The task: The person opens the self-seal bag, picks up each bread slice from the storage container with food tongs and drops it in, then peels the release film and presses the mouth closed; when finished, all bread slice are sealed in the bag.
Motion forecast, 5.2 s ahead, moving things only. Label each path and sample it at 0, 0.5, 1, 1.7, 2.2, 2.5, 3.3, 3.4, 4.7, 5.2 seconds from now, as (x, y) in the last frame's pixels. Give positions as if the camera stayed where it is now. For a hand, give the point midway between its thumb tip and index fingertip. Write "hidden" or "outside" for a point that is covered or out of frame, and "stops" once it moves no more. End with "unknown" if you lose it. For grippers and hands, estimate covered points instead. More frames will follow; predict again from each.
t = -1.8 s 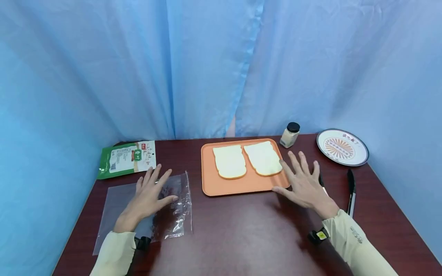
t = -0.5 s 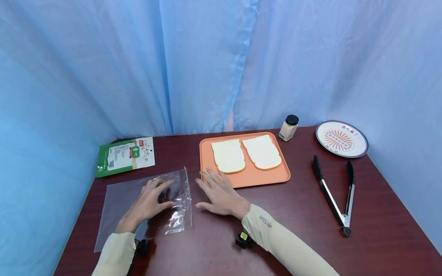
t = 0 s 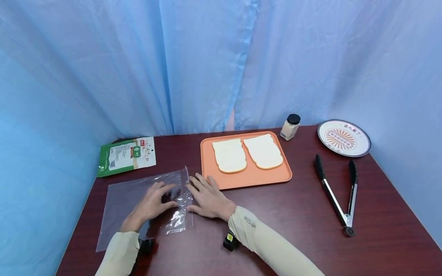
left hand: (182, 193) (185, 193) (186, 194) (186, 193) (184, 196) (183, 194) (177, 191) (177, 190) (173, 187) (174, 187)

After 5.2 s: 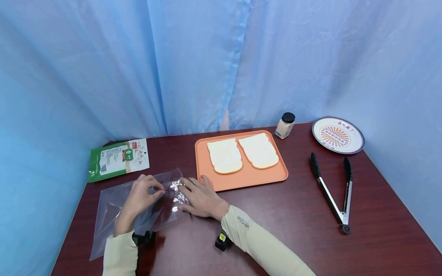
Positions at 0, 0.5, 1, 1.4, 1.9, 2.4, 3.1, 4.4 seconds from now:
metal tongs with black tips: (337, 193) (337, 193) (337, 193) (337, 193) (337, 193) (337, 193) (337, 191) (332, 186)
right hand: (182, 194) (212, 181) (246, 180) (276, 180) (318, 175) (336, 181) (339, 184) (334, 180)

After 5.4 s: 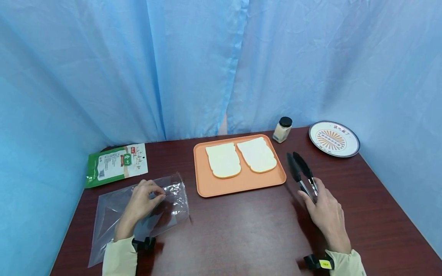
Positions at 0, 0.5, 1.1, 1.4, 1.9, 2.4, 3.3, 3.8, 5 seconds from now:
metal tongs with black tips: (309, 188) (295, 192) (283, 189) (281, 188) (277, 188) (280, 188) (282, 186) (284, 186) (258, 198)
white bread slice: (258, 154) (258, 154) (258, 154) (258, 154) (258, 154) (257, 155) (257, 152) (256, 150) (214, 180)
right hand: (309, 183) (296, 189) (285, 185) (282, 184) (279, 184) (281, 184) (284, 185) (287, 185) (265, 199)

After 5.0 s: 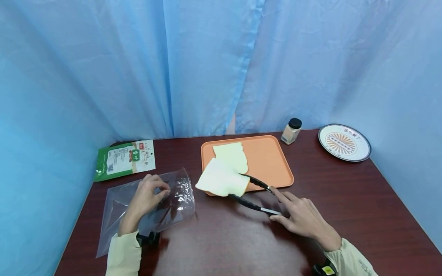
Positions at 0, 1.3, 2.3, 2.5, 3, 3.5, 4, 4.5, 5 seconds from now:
metal tongs with black tips: (266, 199) (247, 200) (233, 197) (229, 197) (222, 197) (217, 197) (212, 198) (207, 199) (207, 199)
white bread slice: (222, 179) (201, 197) (186, 199) (182, 199) (177, 200) (172, 201) (168, 202) stops
right hand: (272, 201) (253, 200) (238, 197) (234, 196) (228, 196) (223, 197) (219, 198) (214, 198) (213, 199)

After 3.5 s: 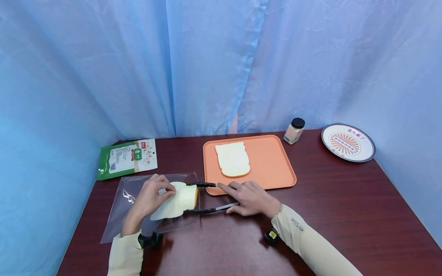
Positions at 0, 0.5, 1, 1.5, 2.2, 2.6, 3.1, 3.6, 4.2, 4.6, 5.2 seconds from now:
metal tongs with black tips: (219, 197) (214, 198) (209, 199) (209, 199) (207, 200) (205, 199) (203, 201) (199, 200) (197, 203) (197, 205) (195, 199)
white bread slice: (174, 200) (170, 202) (166, 201) (168, 201) (169, 202) (166, 201) (163, 204) (163, 201) (160, 204) stops
right hand: (225, 197) (221, 198) (216, 197) (215, 199) (214, 198) (213, 199) (211, 200) (207, 200) (205, 202) (203, 204) (200, 197)

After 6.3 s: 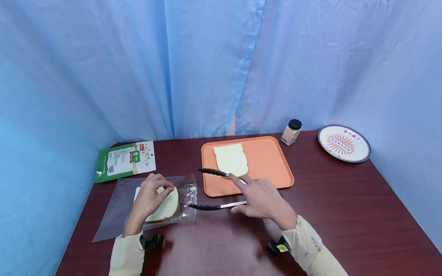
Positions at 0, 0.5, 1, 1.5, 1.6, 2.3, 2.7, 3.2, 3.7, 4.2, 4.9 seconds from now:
metal tongs with black tips: (227, 192) (254, 186) (257, 191) (248, 190) (246, 190) (244, 189) (245, 189) (247, 189) (251, 189) (255, 187) (262, 199)
white bread slice: (231, 160) (231, 160) (231, 160) (231, 160) (231, 160) (231, 161) (231, 160) (231, 157) (231, 156) (229, 155) (221, 174)
right hand: (233, 192) (257, 187) (261, 193) (251, 196) (250, 197) (248, 194) (249, 196) (251, 196) (254, 193) (260, 191) (268, 202)

